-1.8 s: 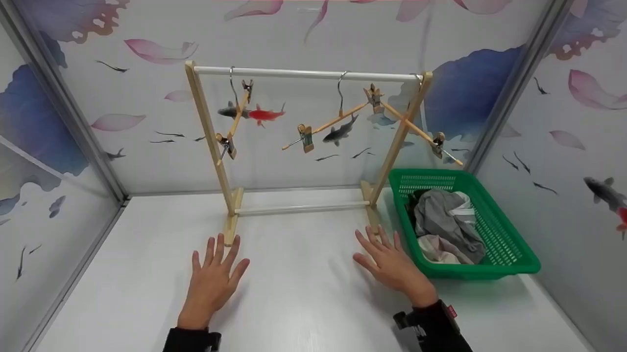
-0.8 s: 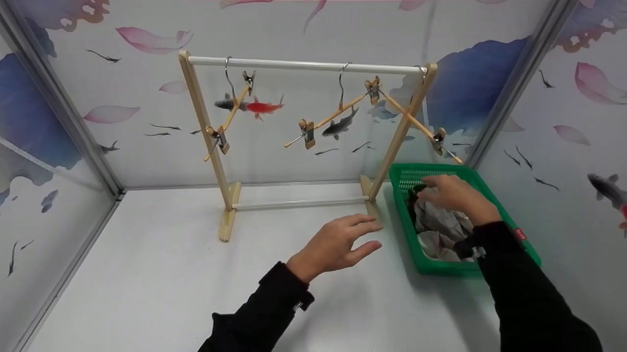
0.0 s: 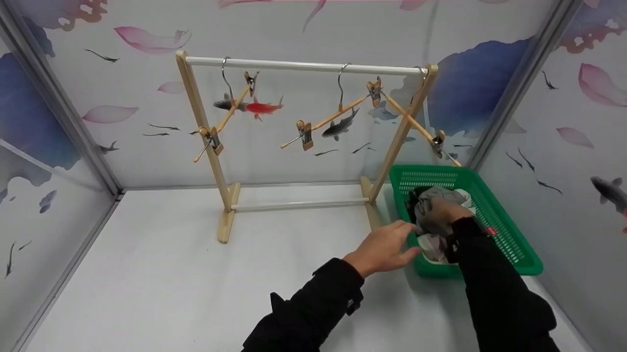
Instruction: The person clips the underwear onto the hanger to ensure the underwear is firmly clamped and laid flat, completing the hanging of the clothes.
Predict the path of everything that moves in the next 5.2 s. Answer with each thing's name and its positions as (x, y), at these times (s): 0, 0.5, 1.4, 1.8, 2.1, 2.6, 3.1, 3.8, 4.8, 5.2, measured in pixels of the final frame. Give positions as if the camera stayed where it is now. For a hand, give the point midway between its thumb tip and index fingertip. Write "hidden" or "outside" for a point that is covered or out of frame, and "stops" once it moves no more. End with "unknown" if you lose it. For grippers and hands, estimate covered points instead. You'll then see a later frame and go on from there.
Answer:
gray boxer briefs: (436, 203) (426, 208) (403, 219) (362, 251) (335, 274) (310, 268) (307, 270) (311, 272) (322, 260) (325, 254)
left hand: (421, 240) (427, 238) (391, 206) (353, 239) (328, 250) (301, 248) (299, 245) (289, 241) (274, 245) (258, 234)

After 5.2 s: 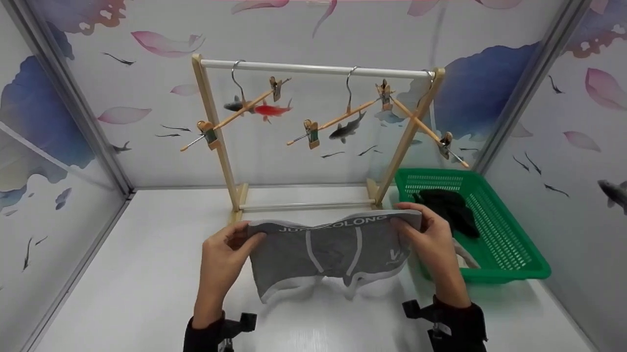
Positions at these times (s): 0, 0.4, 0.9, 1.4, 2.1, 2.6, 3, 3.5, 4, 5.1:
gray boxer briefs: (333, 252) (331, 250) (327, 265) (319, 272) (318, 275) (317, 275) (317, 275) (317, 275) (318, 276) (312, 273)
left hand: (267, 232) (258, 225) (261, 234) (266, 240) (266, 243) (286, 250) (301, 276) (300, 280) (299, 283) (298, 255)
right hand: (398, 215) (406, 208) (396, 213) (376, 229) (372, 236) (357, 249) (353, 273) (351, 272) (352, 275) (342, 251)

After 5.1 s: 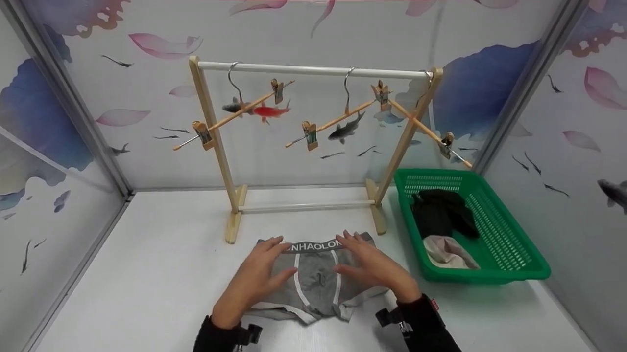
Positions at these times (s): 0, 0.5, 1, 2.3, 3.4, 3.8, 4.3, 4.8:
wooden clip hanger: (241, 111) (241, 111) (241, 111) (239, 105) (250, 139) (274, 153) (309, 186) (320, 225)
left hand: (297, 257) (221, 191) (190, 153) (221, 149) (251, 198) (256, 203) (271, 206) (285, 217)
right hand: (341, 252) (312, 205) (271, 160) (236, 121) (252, 157) (279, 170) (318, 202) (331, 237)

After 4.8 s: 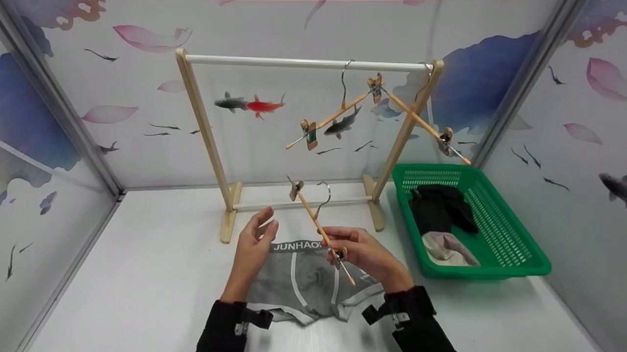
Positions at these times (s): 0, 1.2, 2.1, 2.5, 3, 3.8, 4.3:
wooden clip hanger: (316, 223) (305, 244) (307, 223) (312, 220) (318, 224) stops
left hand: (280, 216) (264, 216) (269, 220) (264, 217) (278, 228) (284, 233) (285, 235)
right hand: (328, 236) (329, 253) (355, 220) (361, 215) (364, 218) (363, 226) (359, 226)

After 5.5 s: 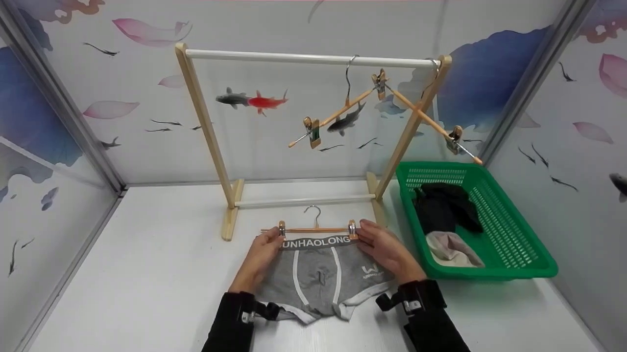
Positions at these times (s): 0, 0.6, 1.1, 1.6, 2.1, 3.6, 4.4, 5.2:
left hand: (286, 233) (300, 239) (280, 247) (277, 249) (278, 251) (276, 246) (276, 245) (280, 240)
right hand: (367, 226) (344, 223) (303, 218) (287, 222) (287, 234) (282, 224) stops

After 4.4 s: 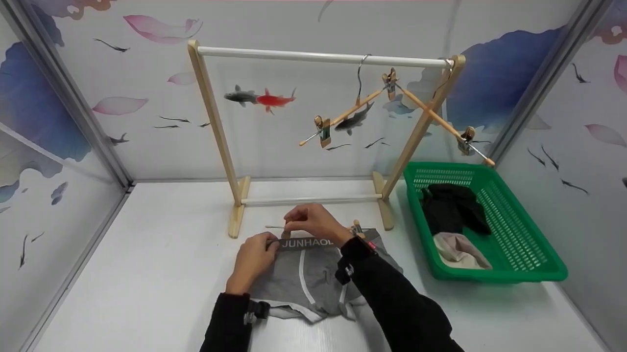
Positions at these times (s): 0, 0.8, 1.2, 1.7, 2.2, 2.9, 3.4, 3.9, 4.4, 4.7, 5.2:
gray boxer briefs: (317, 277) (318, 275) (318, 275) (319, 275) (319, 275) (321, 276) (321, 276) (325, 278) (330, 277) (335, 275) (338, 275)
left hand: (283, 244) (287, 239) (285, 235) (284, 234) (282, 236) (274, 236) (283, 230) (342, 235) (361, 233) stops
right hand: (290, 224) (292, 225) (292, 223) (289, 222) (290, 222) (308, 221) (354, 219) (383, 234) (378, 244) (376, 245) (371, 245)

